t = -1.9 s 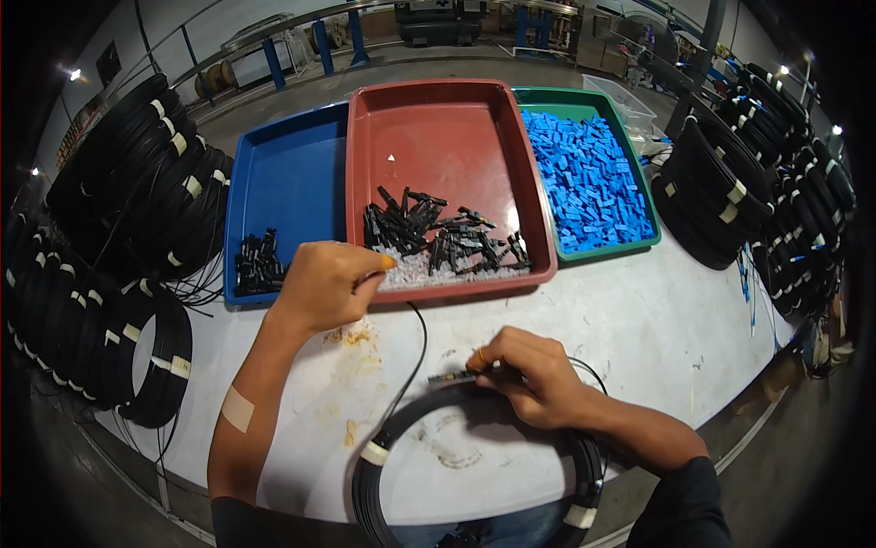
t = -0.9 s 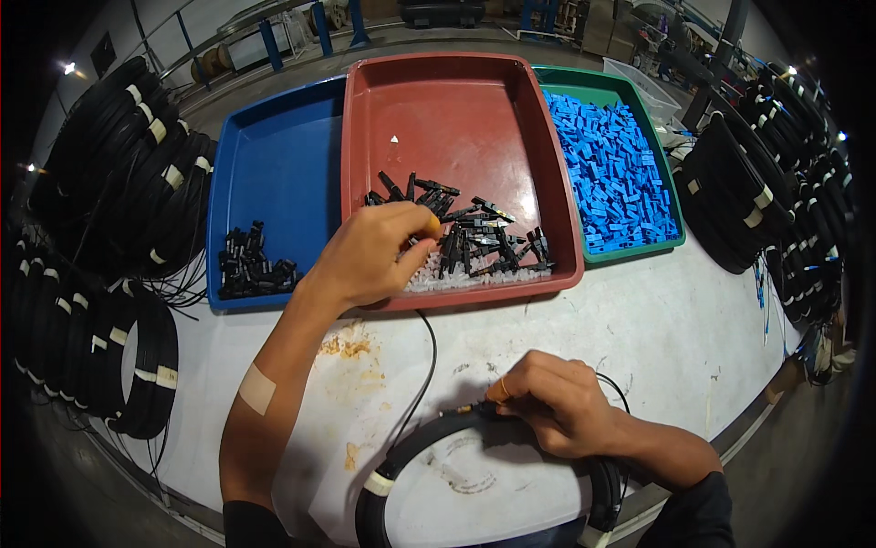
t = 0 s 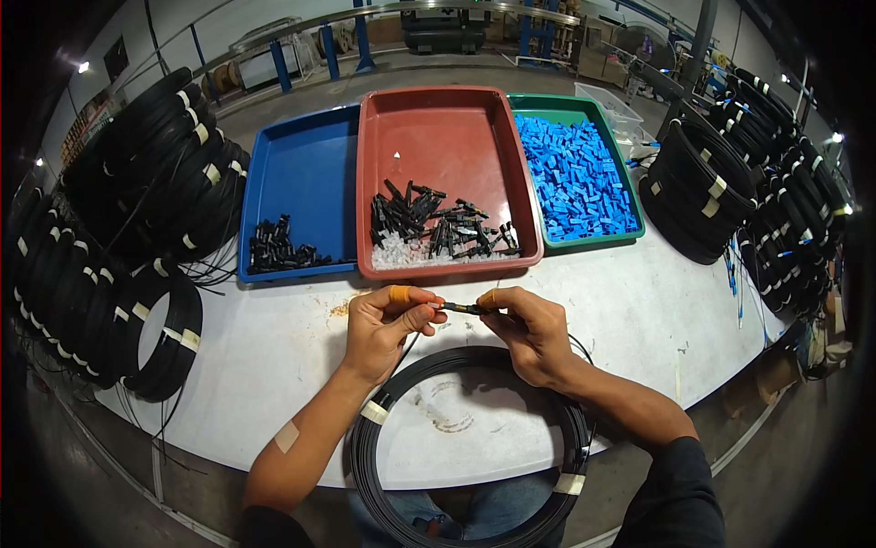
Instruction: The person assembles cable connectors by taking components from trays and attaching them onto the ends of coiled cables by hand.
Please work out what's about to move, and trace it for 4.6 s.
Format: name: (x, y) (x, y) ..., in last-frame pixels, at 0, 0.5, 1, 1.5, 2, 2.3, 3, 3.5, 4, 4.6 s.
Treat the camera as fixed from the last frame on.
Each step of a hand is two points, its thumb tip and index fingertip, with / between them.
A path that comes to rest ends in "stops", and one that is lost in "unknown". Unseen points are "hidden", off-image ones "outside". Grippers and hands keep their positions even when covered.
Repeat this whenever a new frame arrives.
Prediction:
black cable connector: (463, 308) (460, 315) (462, 315) (464, 328) (462, 342) (461, 341) (462, 337) (461, 326) (469, 328) (470, 336)
small clear plastic cap: (439, 306) (440, 314) (440, 313) (445, 337) (447, 351) (446, 349) (447, 346) (441, 333) hidden hidden
left hand: (428, 310)/(430, 295) (429, 317)/(434, 306) (431, 319)/(433, 305) (443, 366)/(441, 313) (447, 366)/(451, 313) (440, 354)/(446, 309) (447, 348)/(445, 297) (450, 339)/(444, 287) (449, 338)/(448, 326) (455, 348)/(454, 340)
right hand: (490, 320)/(483, 304) (493, 323)/(487, 312) (494, 321)/(490, 314) (499, 323)/(483, 312) (493, 331)/(474, 324) (492, 334)/(473, 327) (493, 329)/(477, 318) (495, 322)/(480, 312) (484, 337)/(480, 322) (486, 338)/(480, 328)

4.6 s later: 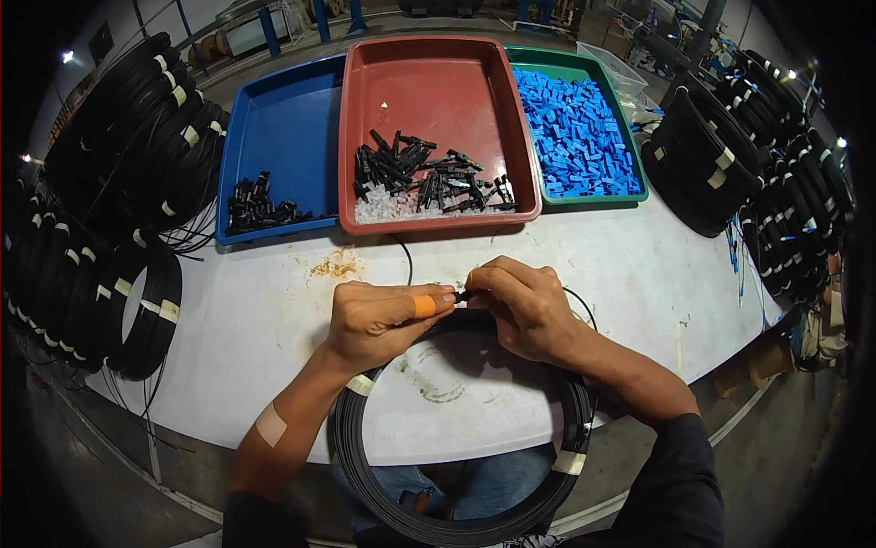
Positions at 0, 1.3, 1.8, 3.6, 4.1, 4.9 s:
black cable connector: (461, 296) (420, 307) hidden (448, 283) stops
left hand: (445, 309)/(443, 300) (389, 255)/(393, 233) (590, 183)/(590, 175) (417, 283)/(407, 271) (426, 289)/(415, 278) (429, 295)/(421, 287)
right hand: (478, 299)/(472, 287) (448, 301)/(439, 294) (432, 311)/(429, 314) (494, 281)/(461, 273) (496, 293)/(454, 283) (495, 301)/(451, 287)

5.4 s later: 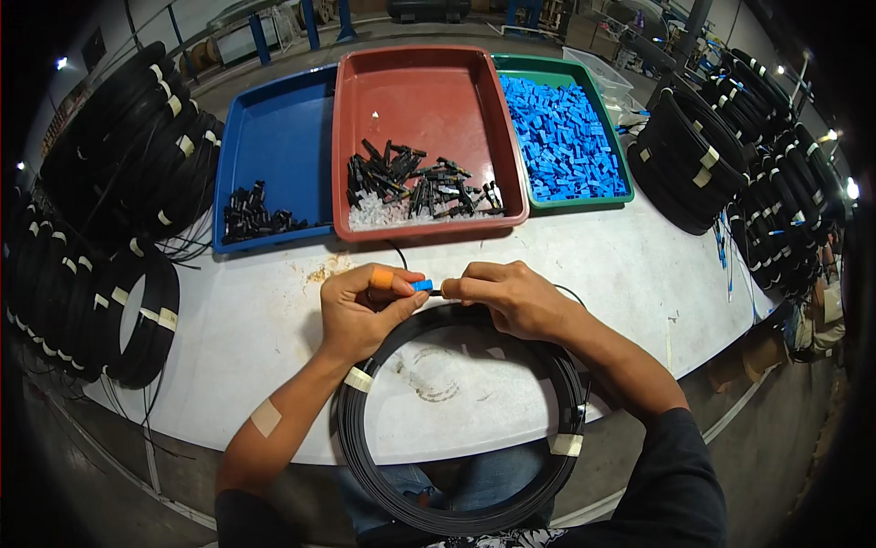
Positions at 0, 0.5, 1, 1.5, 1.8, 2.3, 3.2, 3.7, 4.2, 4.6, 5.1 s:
black cable connector: (438, 292) (448, 279) (451, 291) (454, 298) (453, 306) stops
blue connector housing: (423, 285) (414, 284) (429, 298) (427, 308) (429, 315) (429, 306) hidden hidden hidden hidden hidden
left hand: (419, 298)/(408, 294) (415, 295)/(388, 246) (430, 310)/(413, 262) (429, 313)/(417, 272) (431, 322)/(429, 281) (433, 313)/(432, 281) (433, 317)/(433, 300) (433, 320)/(432, 302) (436, 319)/(428, 318) (438, 316)/(434, 303) (433, 319)/(435, 310)
right hand: (483, 309)/(441, 291) (479, 280)/(466, 269) (467, 292)/(457, 280) (468, 298)/(475, 287) (473, 302)/(486, 300) (472, 301)/(473, 296) (475, 305)/(465, 291) (470, 309)/(459, 297) (465, 310)/(459, 296) (467, 304)/(459, 290) (461, 309)/(457, 294)

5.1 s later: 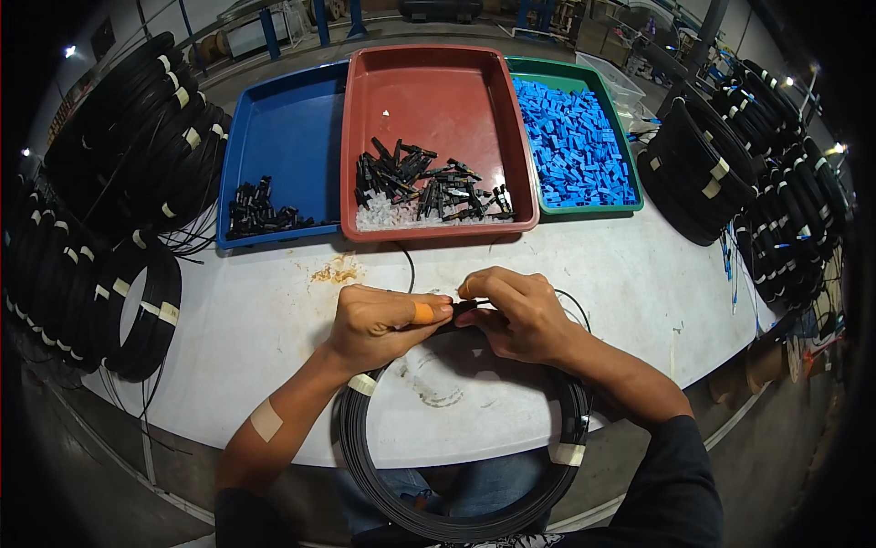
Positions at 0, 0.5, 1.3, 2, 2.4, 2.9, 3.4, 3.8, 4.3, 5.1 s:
right hand: (468, 311)/(466, 295) (472, 311)/(467, 293) (467, 319)/(461, 301) (474, 310)/(469, 299) (472, 312)/(463, 300) (469, 320)/(463, 304) (468, 317)/(462, 303) (474, 313)/(466, 303) (472, 318)/(462, 303) (479, 314)/(477, 309)

